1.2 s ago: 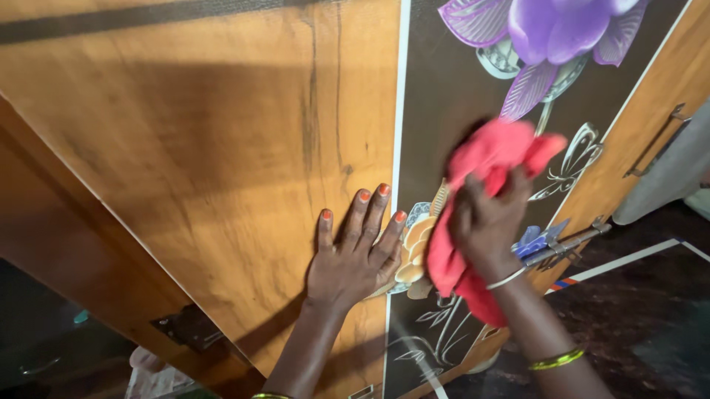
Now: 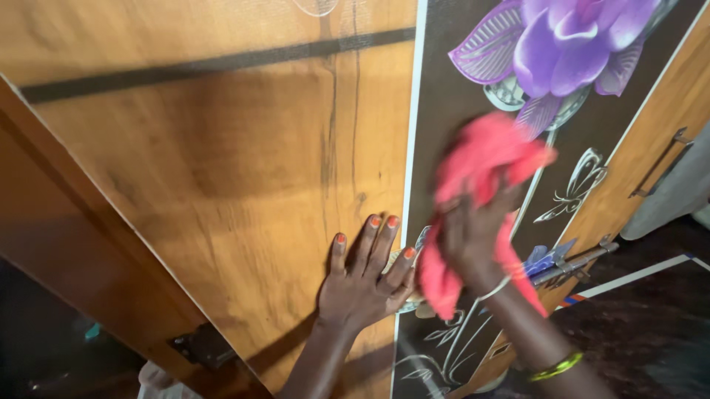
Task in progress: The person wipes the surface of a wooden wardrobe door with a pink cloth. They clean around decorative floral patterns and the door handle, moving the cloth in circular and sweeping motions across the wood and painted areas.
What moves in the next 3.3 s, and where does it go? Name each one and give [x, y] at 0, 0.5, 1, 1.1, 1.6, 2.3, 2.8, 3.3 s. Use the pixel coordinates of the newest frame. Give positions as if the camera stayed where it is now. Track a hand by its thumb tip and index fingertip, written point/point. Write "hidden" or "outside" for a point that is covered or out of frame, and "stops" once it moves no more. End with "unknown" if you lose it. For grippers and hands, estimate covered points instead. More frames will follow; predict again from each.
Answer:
pink cloth: [479, 188] [574, 92] [495, 81] [574, 29] outside outside outside hidden
left hand: [408, 267]/[405, 244] [381, 268]/[384, 228] [422, 208]/[422, 155] [437, 172]/[442, 109] [486, 129]/[499, 53] [518, 85]/outside [451, 133]/[455, 76] [297, 192]/[290, 139]
right hand: [447, 204]/[461, 173] [542, 106]/[582, 62] [448, 109]/[457, 58] [517, 55]/outside outside outside outside unknown

